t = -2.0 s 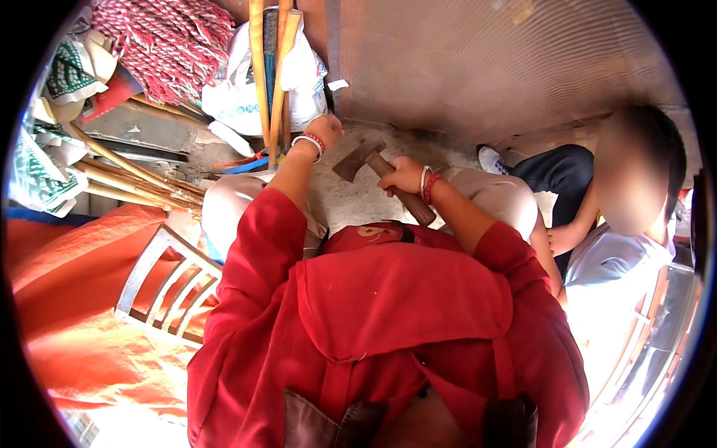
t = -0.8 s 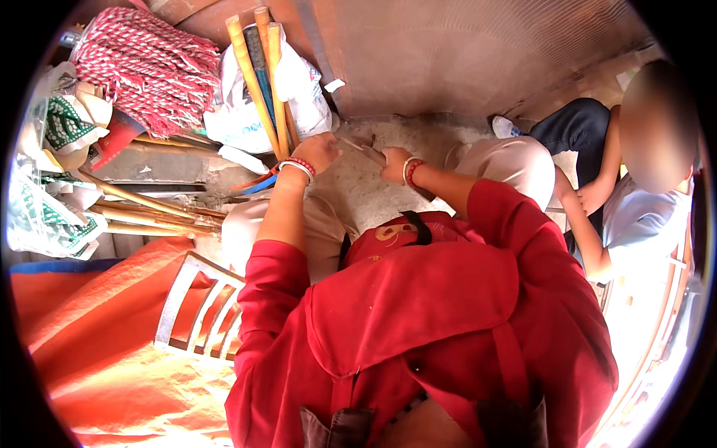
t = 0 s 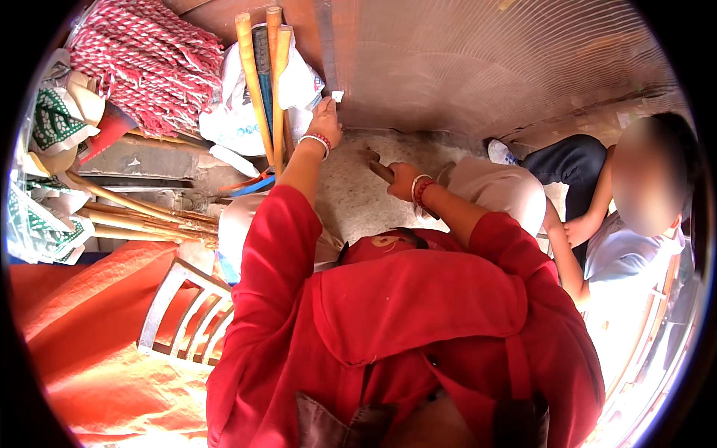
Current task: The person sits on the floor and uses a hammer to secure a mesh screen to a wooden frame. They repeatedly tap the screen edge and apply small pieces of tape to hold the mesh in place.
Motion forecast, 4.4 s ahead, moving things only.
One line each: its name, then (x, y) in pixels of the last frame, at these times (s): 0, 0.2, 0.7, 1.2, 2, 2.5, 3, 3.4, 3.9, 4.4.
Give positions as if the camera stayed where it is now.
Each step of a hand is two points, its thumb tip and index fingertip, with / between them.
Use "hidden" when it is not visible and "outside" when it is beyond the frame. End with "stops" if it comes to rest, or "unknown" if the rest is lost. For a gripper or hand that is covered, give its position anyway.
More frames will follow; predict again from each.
hatchet with wooden handle: (379, 168) (379, 166) (375, 138) (349, 121) (360, 132) (359, 129) (353, 120) (352, 116) (348, 117) (378, 123)
left hand: (340, 124)/(333, 98) (343, 124)/(336, 99) (323, 122)/(320, 104) (318, 129)/(318, 112) (338, 121)/(338, 117) (345, 122)/(346, 118) (358, 127)/(358, 123) (359, 130)/(360, 125) (360, 132)/(361, 127) (361, 133)/(362, 130)
right hand: (391, 188)/(392, 179) (390, 188)/(391, 179) (379, 153)/(384, 140) (355, 132)/(360, 119) (366, 137)/(366, 124) (368, 134)/(366, 123) (372, 128)/(367, 118) (372, 123)/(368, 114) (366, 124)/(363, 117) (388, 135)/(389, 125)

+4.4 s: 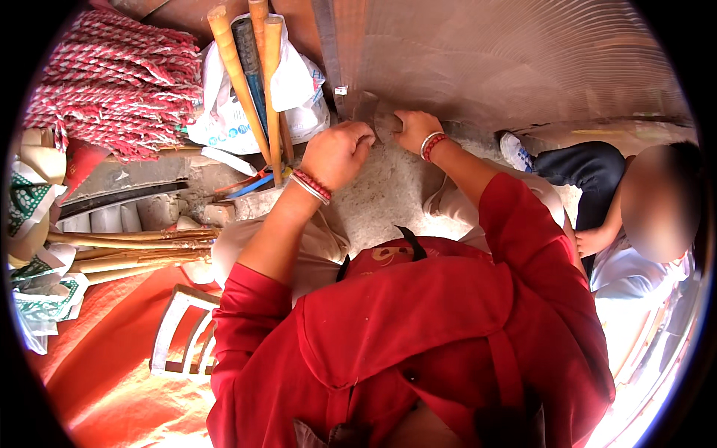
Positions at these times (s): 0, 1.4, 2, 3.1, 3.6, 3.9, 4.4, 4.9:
hatchet with wooden handle: (383, 119) hidden (382, 202) (376, 199) (380, 200) (381, 200) (373, 197) (373, 193)
left hand: (367, 141)/(368, 136) (379, 169)/(375, 165) (372, 192)/(361, 185) (322, 105)/(305, 107) (329, 106)/(320, 109) (378, 122)/(375, 123) (413, 172)/(413, 162) (400, 197)/(398, 188)
right hand: (395, 133)/(396, 120) (387, 166)/(384, 157) (391, 219)/(386, 206) (383, 222)/(379, 216) (391, 219)/(385, 212) (391, 216)/(385, 208) (385, 208)/(379, 202) (379, 201)/(377, 190)

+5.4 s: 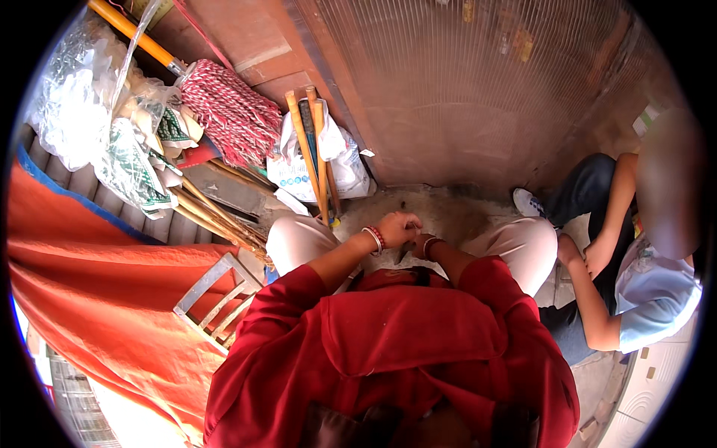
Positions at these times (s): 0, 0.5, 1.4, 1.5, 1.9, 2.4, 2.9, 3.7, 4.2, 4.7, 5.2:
hatchet with wooden handle: (406, 246) (405, 249) (402, 246) (401, 239) (390, 238) hidden hidden (427, 241) (437, 242) (447, 242) (450, 239)
left hand: (418, 233)/(419, 228) (415, 231)/(416, 226) (403, 231)/(404, 230) (402, 231)/(404, 230) (404, 224)/(405, 224) (418, 225)/(418, 230) (440, 215)/(438, 223) (446, 215)/(446, 226) (448, 225)/(449, 235) (452, 238)/(452, 237) (452, 241)/(450, 239)
right hand: (416, 255)/(412, 249) (415, 255)/(412, 248) (404, 240)/(406, 240) (407, 236)/(410, 238) (399, 226)/(399, 227) (411, 235)/(409, 233) (433, 235)/(430, 233) (434, 227)/(434, 225) (442, 235)/(447, 230) (588, 279)/(588, 274) (521, 335)/(521, 333)

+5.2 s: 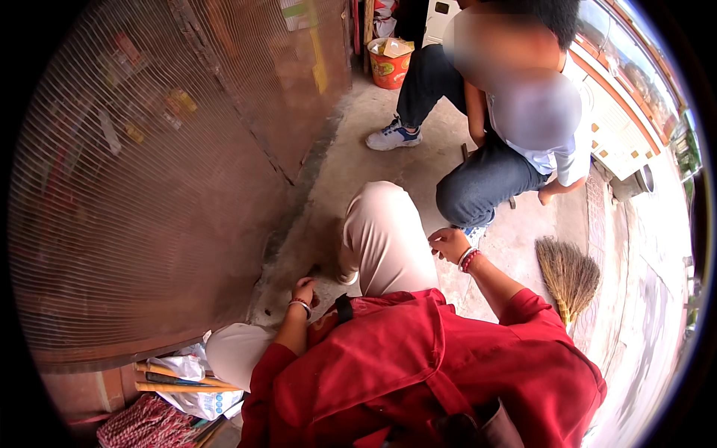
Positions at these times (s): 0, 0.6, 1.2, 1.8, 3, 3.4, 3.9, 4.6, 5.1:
hatchet with wooden handle: (313, 280) (309, 281) (318, 157) (324, 136) (320, 139) (324, 136) (321, 143) (348, 126) (358, 111)
orange bucket of wrappers: (390, 63) (390, 63) (390, 63) (390, 63) (390, 63) (390, 63) (389, 55) (457, 96) (458, 90)
left hand: (315, 279)/(313, 279) (301, 279)/(306, 277) (313, 163)/(317, 165) (321, 136)/(321, 140) (319, 144)/(320, 146) (320, 142)/(321, 144) (317, 151)/(318, 153) (348, 130)/(349, 131) (350, 109)/(350, 113)
right hand: (432, 243)/(430, 241) (426, 287)/(421, 282) (405, 188)/(405, 178) (440, 279)/(436, 279) (434, 168)/(432, 171) (411, 57)/(412, 57) (390, 69)/(387, 68) (447, 113)/(444, 109) (398, 76)/(406, 81)

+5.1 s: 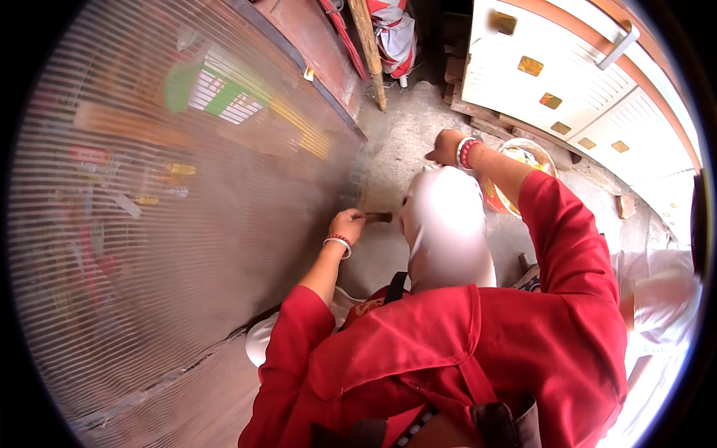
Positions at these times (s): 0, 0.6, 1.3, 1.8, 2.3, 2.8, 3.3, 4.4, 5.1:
hatchet with wooden handle: (373, 217) (384, 167) (377, 188) (376, 189) (377, 188) (376, 186) (376, 184) (375, 197) (375, 197)
small yellow cardboard piece: (308, 74) (308, 74) (305, 80) (303, 80) (306, 79) (327, 83) (333, 91) hidden hidden
left hand: (361, 221)/(362, 221) (377, 179)/(378, 176) (370, 202)/(369, 200) (369, 202)/(368, 200) (370, 199)/(369, 197) (369, 197)/(369, 196) (370, 191)/(364, 187) (264, 70)/(278, 52) (287, 81)/(296, 72)
right hand: (426, 159)/(439, 160) (365, 146)/(374, 146) (303, 82)/(304, 79) (304, 86)/(304, 83) (301, 82)/(305, 94) (322, 87)/(327, 99) (329, 93)/(325, 89) (327, 103)/(330, 102) (348, 120)/(353, 115)

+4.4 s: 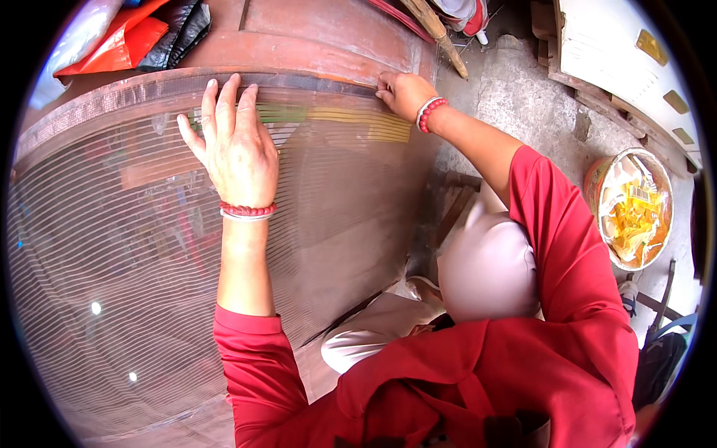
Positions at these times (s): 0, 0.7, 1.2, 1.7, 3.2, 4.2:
hatchet with wooden handle: (459, 198) (459, 198) (459, 198) (463, 198) (373, 126) (365, 120)
left hand: (252, 119)/(257, 90) (298, 107)/(305, 90) (325, 107)/(325, 80) (463, 224)/(460, 214) (383, 159)/(372, 149) (368, 154)/(357, 139)
right hand: (380, 93)/(384, 90) (415, 106)/(422, 98) (514, 136)/(507, 127) (513, 160)/(515, 144) (354, 67)/(385, 81) (352, 71)/(372, 89)

